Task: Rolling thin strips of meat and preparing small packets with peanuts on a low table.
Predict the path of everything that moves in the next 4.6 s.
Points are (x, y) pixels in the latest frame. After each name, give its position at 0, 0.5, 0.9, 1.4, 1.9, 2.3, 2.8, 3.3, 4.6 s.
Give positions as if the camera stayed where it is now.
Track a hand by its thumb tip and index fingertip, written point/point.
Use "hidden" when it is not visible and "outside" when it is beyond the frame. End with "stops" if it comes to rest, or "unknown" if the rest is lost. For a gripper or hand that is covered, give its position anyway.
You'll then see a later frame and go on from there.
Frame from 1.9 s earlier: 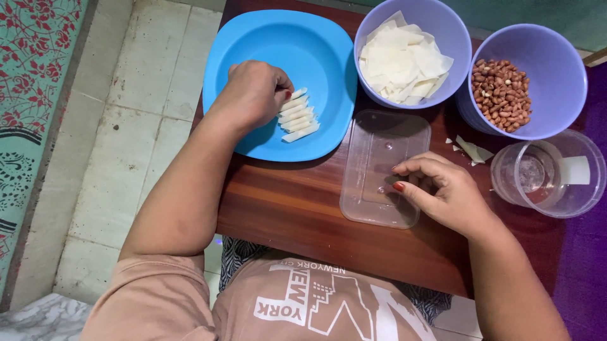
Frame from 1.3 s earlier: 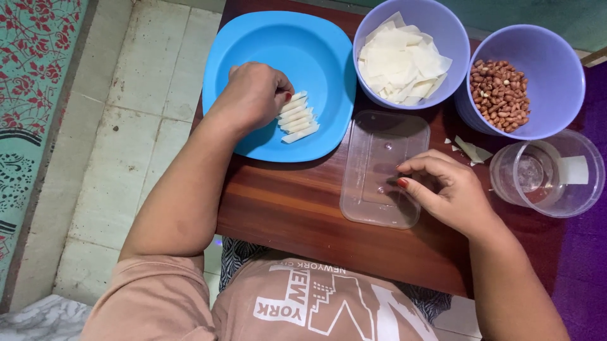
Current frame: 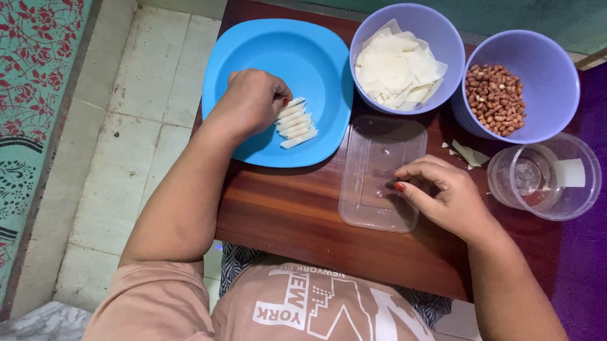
thin white pastry wrapper: hidden hidden hidden hidden hidden (391, 65) (391, 64) (391, 167) (384, 179)
left hand: (284, 104)/(288, 99) (283, 90)/(290, 88) (347, 83)/(352, 71) (385, 56)/(382, 57) (369, 49)/(400, 28) (369, 76)/(384, 69) (377, 51)/(394, 50) (386, 162)/(405, 149) (371, 202)/(377, 182)
right hand: (399, 186)/(398, 178) (399, 187)/(396, 176) (400, 187)/(397, 176) (397, 186)/(393, 179) (396, 185)/(392, 177) (394, 187)/(391, 179) (398, 184)/(393, 178) (404, 181)/(407, 156) (412, 179)/(400, 178)

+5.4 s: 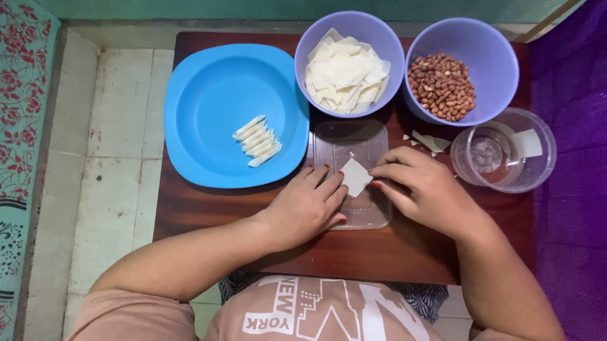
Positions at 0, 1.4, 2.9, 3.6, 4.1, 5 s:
left hand: (347, 213)/(348, 181) (343, 214)/(348, 182) (348, 198)/(349, 186) (347, 197)/(347, 184) (344, 192)/(344, 186) (347, 196)/(346, 183)
right hand: (380, 184)/(373, 177) (453, 87)/(442, 77) (360, 194)/(359, 186) (359, 190)/(359, 185) (361, 201)/(362, 192) (353, 194)/(361, 188)

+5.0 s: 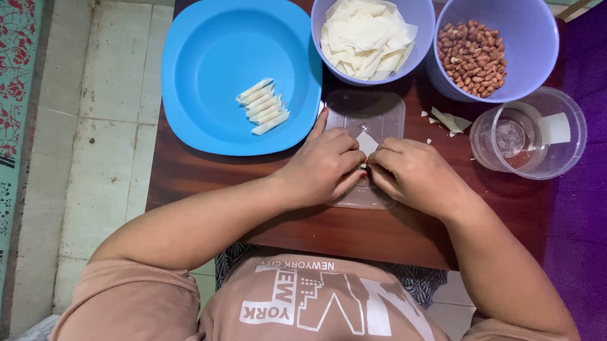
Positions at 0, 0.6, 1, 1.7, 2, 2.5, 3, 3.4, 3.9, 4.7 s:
left hand: (362, 171)/(360, 158) (360, 164)/(361, 156) (362, 163)/(364, 157) (359, 163)/(360, 157) (363, 162)/(361, 154) (361, 159)/(359, 156) (365, 161)/(365, 155) (365, 158)/(365, 152) (364, 163)/(362, 155) (364, 156)/(365, 150)
right hand: (368, 169)/(377, 164) (381, 167)/(380, 162) (381, 165)/(375, 157) (379, 167)/(374, 159) (373, 165)/(371, 160) (373, 164)/(373, 157) (374, 162)/(376, 156) (374, 163)/(376, 158) (385, 155)/(371, 145) (377, 163)/(379, 155)

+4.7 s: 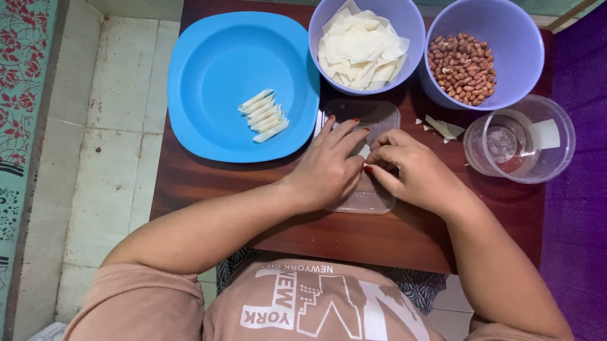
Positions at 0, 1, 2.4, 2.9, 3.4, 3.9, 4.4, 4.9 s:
thin white pastry wrapper: (363, 152) (366, 157) (363, 151) (363, 153) (363, 154) (366, 156) (366, 163) (374, 168)
left hand: (361, 164)/(362, 158) (362, 164)/(360, 156) (363, 158)/(361, 153) (362, 157)/(361, 151) (361, 156)/(360, 148) (359, 153)/(357, 144) (357, 166)/(358, 165) (366, 170)/(377, 160)
right hand: (374, 170)/(376, 163) (387, 159)/(372, 158) (373, 164)/(374, 154) (374, 163)/(373, 155) (371, 161)/(371, 152) (371, 160)/(371, 149) (367, 164)/(368, 159) (373, 171)/(374, 168)

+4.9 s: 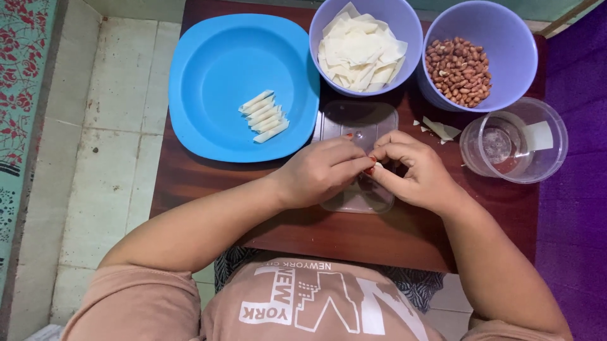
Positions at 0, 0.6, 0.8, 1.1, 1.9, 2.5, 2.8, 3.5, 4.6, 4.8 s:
thin white pastry wrapper: (371, 168) (365, 162) (367, 159) (365, 162) (256, 89) (260, 92) (260, 92) hidden hidden hidden
thin white pastry wrapper: hidden hidden hidden hidden hidden hidden hidden hidden (368, 42) (363, 88)
left hand: (363, 169)/(374, 159) (360, 167)/(364, 161) (359, 166)/(363, 159) (358, 171)/(361, 162) (246, 95)/(247, 89) (246, 98)/(250, 92) (244, 96)/(248, 90) (278, 66)/(280, 57) (364, 24)/(358, 24) (359, 75)/(354, 77)
right hand: (370, 170)/(371, 168) (369, 172)/(369, 155) (371, 167)/(370, 157) (372, 164)/(371, 161) (373, 160)/(369, 147) (372, 162)/(368, 150) (373, 162)/(368, 150) (374, 158)/(372, 158) (366, 163)/(361, 157) (377, 154)/(373, 143)

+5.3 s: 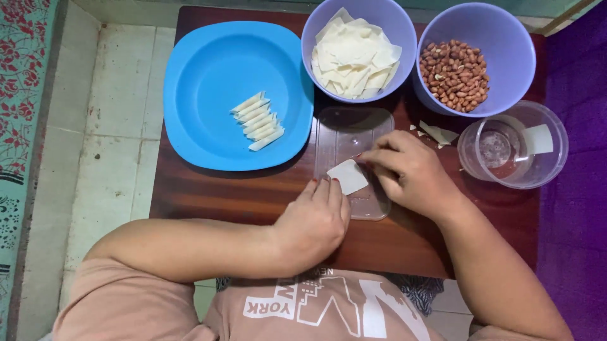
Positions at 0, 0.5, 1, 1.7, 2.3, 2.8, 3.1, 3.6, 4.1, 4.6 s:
thin white pastry wrapper: (347, 177) (349, 173) (352, 181) (355, 183) (353, 186) (354, 181) (359, 182) (359, 166) (352, 168) (348, 171)
left hand: (341, 208)/(341, 190) (354, 235)/(351, 196) (351, 234)/(346, 191) (349, 233)/(348, 192) (350, 232)/(351, 192) (351, 231)/(349, 192) (352, 232)/(347, 193) (358, 213)/(347, 176) (354, 218)/(349, 175) (357, 230)/(349, 180)
right hand: (375, 162)/(363, 157) (374, 169)/(358, 154) (383, 175)/(359, 165) (384, 160)/(362, 160) (359, 173)/(360, 170) (360, 159)/(352, 150) (368, 154)/(361, 145) (374, 147)/(371, 139) (379, 165)/(368, 169) (384, 168)/(366, 171)

